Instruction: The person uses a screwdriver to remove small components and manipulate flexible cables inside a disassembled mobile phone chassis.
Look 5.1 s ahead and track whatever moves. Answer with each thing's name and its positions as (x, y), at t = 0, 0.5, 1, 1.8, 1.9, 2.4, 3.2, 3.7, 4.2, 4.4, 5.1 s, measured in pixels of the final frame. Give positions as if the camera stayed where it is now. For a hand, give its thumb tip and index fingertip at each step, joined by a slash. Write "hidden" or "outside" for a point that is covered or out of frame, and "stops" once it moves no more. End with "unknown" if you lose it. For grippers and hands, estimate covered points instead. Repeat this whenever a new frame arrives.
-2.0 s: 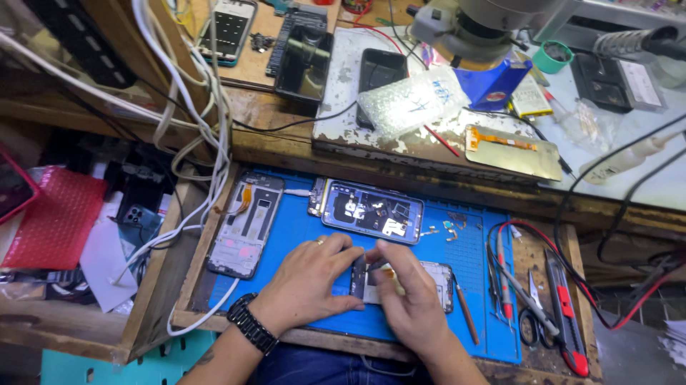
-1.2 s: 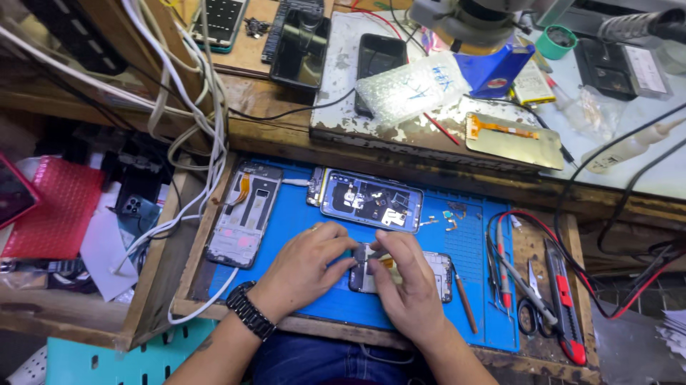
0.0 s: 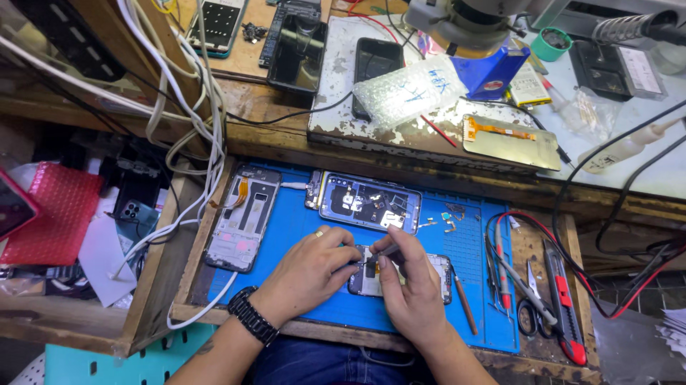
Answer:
silver precision screwdriver: (387, 250) (390, 253) (410, 251) (384, 257) (381, 258) (376, 260) (368, 267) stops
left hand: (355, 274)/(356, 260) (357, 275)/(359, 260) (360, 237)/(357, 235) (357, 304)/(362, 245) (355, 303)/(362, 248) (357, 302)/(362, 250) (354, 301)/(361, 250) (354, 301)/(360, 252) (356, 296)/(362, 247) (356, 300)/(360, 256) (355, 295)/(361, 256)
right hand: (384, 262)/(393, 229) (386, 263)/(400, 227) (402, 260)/(429, 229) (375, 271)/(392, 236) (374, 270)/(391, 237) (366, 272)/(379, 243) (367, 273)/(371, 248) (371, 275)/(365, 251) (364, 278)/(364, 247) (368, 275)/(361, 245) (368, 271)/(368, 239)

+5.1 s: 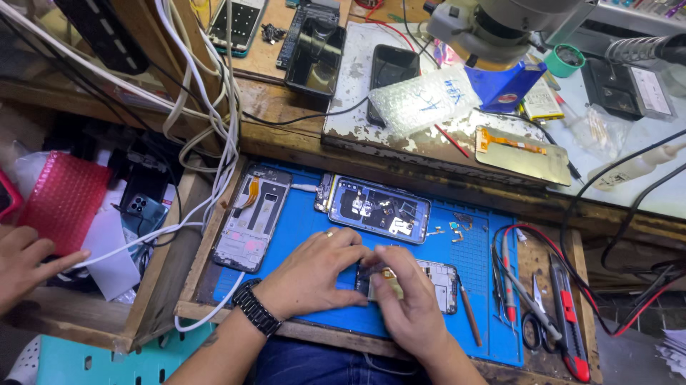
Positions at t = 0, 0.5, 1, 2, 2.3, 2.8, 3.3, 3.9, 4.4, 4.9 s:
silver precision screwdriver: (375, 268) (376, 272) (380, 269) (414, 260) (413, 260) (391, 264) (380, 273) stops
left hand: (361, 301)/(367, 261) (356, 280)/(357, 271) (354, 274)/(358, 267) (365, 231)/(367, 228) (363, 233)/(367, 225) (362, 306)/(367, 254) (362, 305)/(367, 255) (361, 305)/(366, 255) (359, 309)/(367, 253) (356, 278)/(358, 265)
right hand: (375, 276)/(377, 245) (376, 282)/(379, 248) (374, 279)/(383, 243) (400, 271)/(432, 236) (399, 272)/(429, 236) (381, 277)/(399, 239) (371, 285)/(381, 257) (378, 278)/(382, 251) stops

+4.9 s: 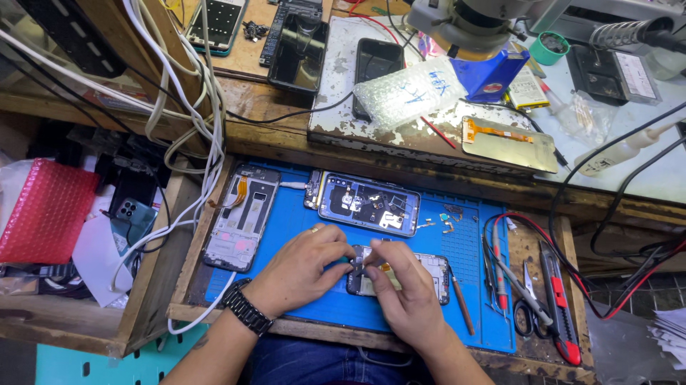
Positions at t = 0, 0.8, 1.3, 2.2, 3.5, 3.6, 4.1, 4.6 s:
silver precision screwdriver: (375, 262) (393, 260) (411, 253) (375, 269) (362, 277) stops
left hand: (350, 271)/(352, 257) (359, 276)/(358, 266) (363, 223)/(365, 215) (351, 304)/(358, 248) stops
right hand: (371, 272)/(372, 239) (393, 268)/(410, 235) (409, 262)/(431, 230) (370, 280)/(383, 250) (364, 285)/(360, 254) (352, 300)/(363, 269) (363, 284)/(364, 249) (367, 286)/(371, 251)

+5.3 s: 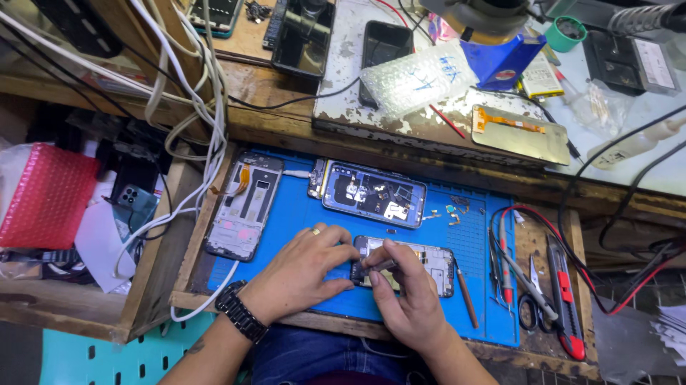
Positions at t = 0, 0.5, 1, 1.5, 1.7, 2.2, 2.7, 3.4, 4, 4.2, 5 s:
silver precision screwdriver: (378, 266) (377, 266) (378, 269) (395, 265) (414, 256) (417, 256) (390, 270) (371, 274) (381, 274) stops
left hand: (348, 290)/(356, 261) (350, 287)/(355, 265) (352, 286)/(352, 268) (356, 282)/(352, 275) (357, 246)/(351, 241) (359, 212)/(363, 201) (357, 293)/(367, 252) stops
right hand: (373, 277)/(385, 241) (371, 278)/(380, 241) (375, 276)/(383, 241) (385, 276)/(406, 242) (402, 269)/(432, 233) (402, 270)/(433, 234) (382, 280)/(401, 245) (370, 283)/(370, 262) (367, 290)/(381, 264) (387, 278)/(391, 247) (381, 279)/(386, 250)

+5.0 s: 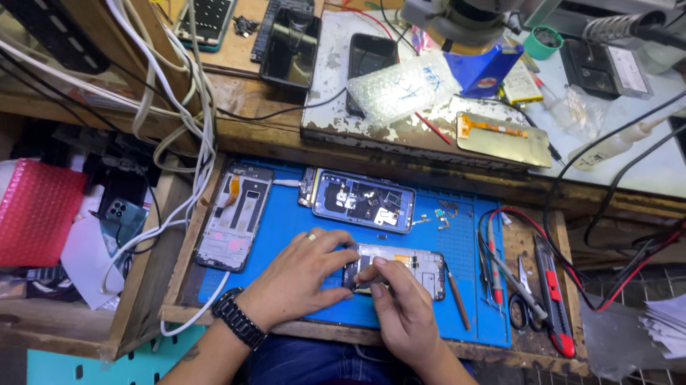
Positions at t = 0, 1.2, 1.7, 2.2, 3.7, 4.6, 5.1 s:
silver precision screwdriver: (371, 281) (386, 279) (436, 274) (513, 274) (469, 297) stops
phone chassis with two orange flex cables: (394, 272) (397, 273) (397, 275) (397, 275) (404, 290) (408, 277) (408, 277)
brown-handled blade tool: (457, 295) (457, 295) (457, 295) (457, 295) (447, 324) (392, 322) (388, 322)
left hand: (349, 295)/(358, 257) (350, 300)/(360, 259) (353, 254)/(347, 249) (350, 215)/(358, 203) (364, 329)/(363, 277) (363, 303)/(363, 267) (363, 303)/(364, 263)
right hand: (372, 285)/(375, 256) (382, 287)/(401, 251) (432, 281)/(469, 252) (499, 285)/(545, 250) (442, 340)/(437, 304) (383, 319)/(388, 308) (377, 322)/(383, 313)

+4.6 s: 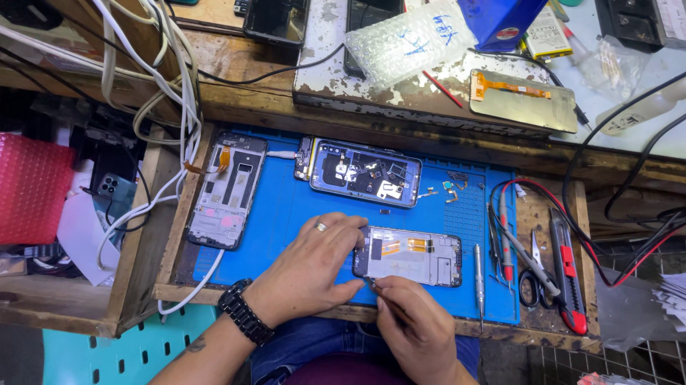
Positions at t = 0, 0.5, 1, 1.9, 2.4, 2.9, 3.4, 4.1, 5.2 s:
brown-handled blade tool: (390, 304) (386, 304) (383, 300) (367, 291) (364, 290) (363, 289) (363, 289) (364, 292) (420, 292)
left hand: (359, 284)/(359, 246) (359, 284)/(360, 242) (360, 283)/(361, 242) (356, 281)/(358, 233) (357, 285)/(359, 227) (357, 285)/(359, 226) (359, 286)/(358, 228) (357, 285)/(358, 234) (359, 285)/(363, 234)
right hand: (380, 300)/(385, 289) (375, 302)/(380, 294) (374, 298)/(377, 288) (362, 299)/(365, 293) (362, 300)/(364, 300) (362, 301)/(362, 301) (363, 304)/(362, 300) (363, 301)/(366, 296) (407, 292)/(410, 275)

